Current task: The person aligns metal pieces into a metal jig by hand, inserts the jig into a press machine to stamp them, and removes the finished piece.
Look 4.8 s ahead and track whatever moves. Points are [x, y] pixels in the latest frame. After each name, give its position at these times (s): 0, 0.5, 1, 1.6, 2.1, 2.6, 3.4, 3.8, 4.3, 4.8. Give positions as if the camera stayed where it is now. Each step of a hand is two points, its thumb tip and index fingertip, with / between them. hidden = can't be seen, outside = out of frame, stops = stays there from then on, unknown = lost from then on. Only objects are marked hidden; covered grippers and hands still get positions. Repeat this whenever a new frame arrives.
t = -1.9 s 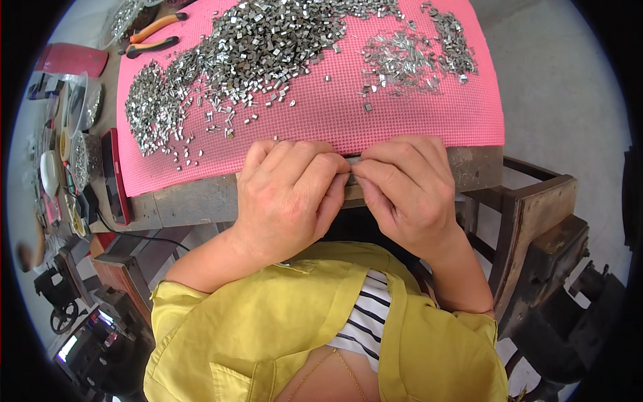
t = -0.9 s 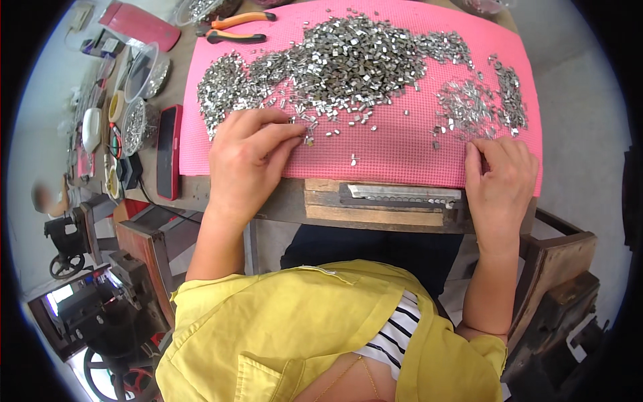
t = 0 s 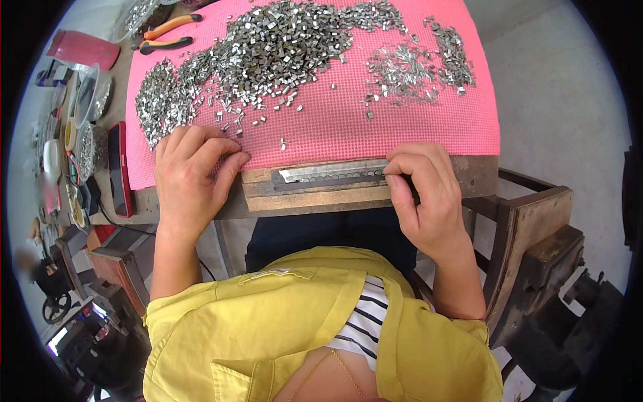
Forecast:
left hand: [239, 155]/[230, 149] [258, 161]/[256, 156] [343, 172]/[347, 167] [335, 174]/[348, 166] [353, 108]/[371, 98] [337, 87]/[338, 80] [348, 96]/[344, 91] [351, 98]/[353, 89] [319, 137]/[326, 128] [325, 144]/[332, 137]
right hand: [391, 177]/[393, 170] [384, 176]/[385, 166] [387, 188]/[389, 155] [408, 181]/[417, 153] [412, 128]/[402, 106] [425, 132]/[421, 116] [407, 112]/[408, 103] [403, 112]/[404, 103] [389, 176]/[392, 166] [384, 179]/[386, 167]

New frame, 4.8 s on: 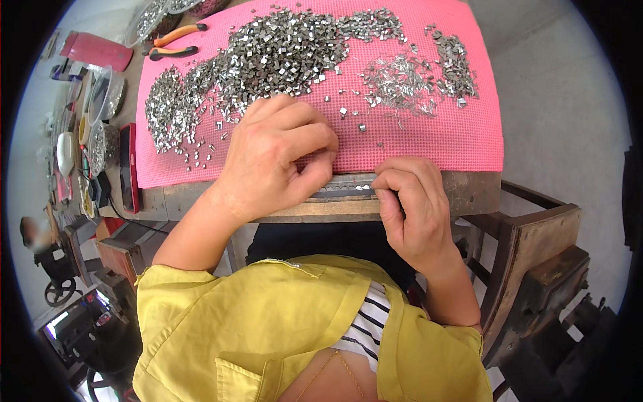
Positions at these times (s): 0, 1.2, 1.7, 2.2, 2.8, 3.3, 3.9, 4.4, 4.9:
long dark metal jig: [337, 189] [337, 189] [337, 189] [367, 187] [384, 215] [497, 349] [541, 312] [542, 313] [545, 318]
left hand: [320, 155]/[326, 149] [334, 189]/[348, 184] [334, 187]/[347, 184] [332, 202]/[350, 184] [348, 217]/[384, 186] [499, 327]/[526, 339] [504, 313]/[535, 301] [511, 304]/[536, 304] [509, 301]/[530, 308]
right hand: [378, 192]/[379, 180] [377, 187]/[380, 181] [377, 196]/[377, 181] [384, 191]/[382, 183] [411, 219]/[416, 203] [479, 359]/[481, 326] [521, 310]/[520, 293] [521, 316]/[508, 302] [532, 324]/[536, 323]

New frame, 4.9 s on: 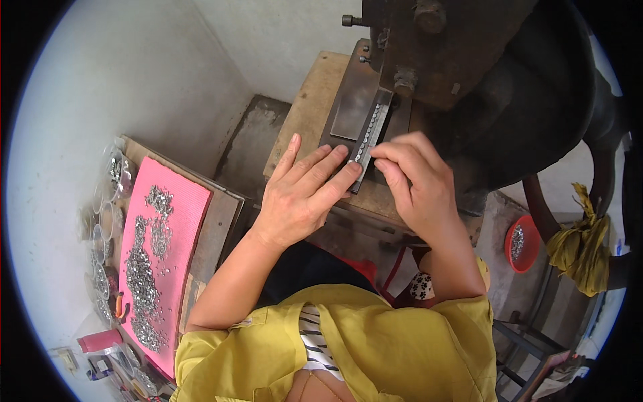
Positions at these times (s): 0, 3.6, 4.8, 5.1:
long dark metal jig: [370, 139] [384, 84] [366, 82] [272, 189]
press handwheel with yellow rag: [591, 179] [582, 195] [580, 211] [578, 244]
left hand: [344, 191]/[356, 163] [391, 151]/[340, 73] [364, 111]/[306, 52] [223, 219]/[221, 178]
right hand: [377, 161]/[376, 154] [585, 238]/[590, 212] [614, 277]/[614, 234] unknown

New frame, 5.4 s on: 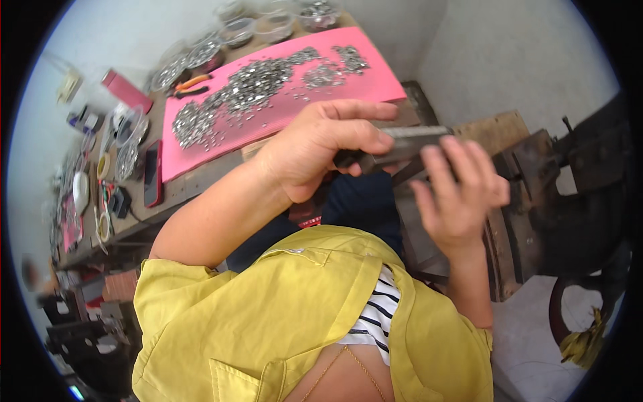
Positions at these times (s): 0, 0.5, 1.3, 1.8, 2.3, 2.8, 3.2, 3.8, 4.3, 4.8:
long dark metal jig: [397, 146] [374, 116] [313, 112] [308, 133] hidden hidden hidden hidden hidden hidden
left hand: [377, 135]/[387, 111] [338, 177]/[343, 73] [251, 143]/[238, 117] [206, 173]/[199, 159] [75, 235]/[84, 185] unknown
right hand: [435, 175]/[443, 149] [333, 150]/[362, 81] [339, 82]/[320, 87] [332, 108]/[347, 112] [315, 133]/[316, 110] [319, 140]/[313, 122] [304, 203]/[274, 187] unknown

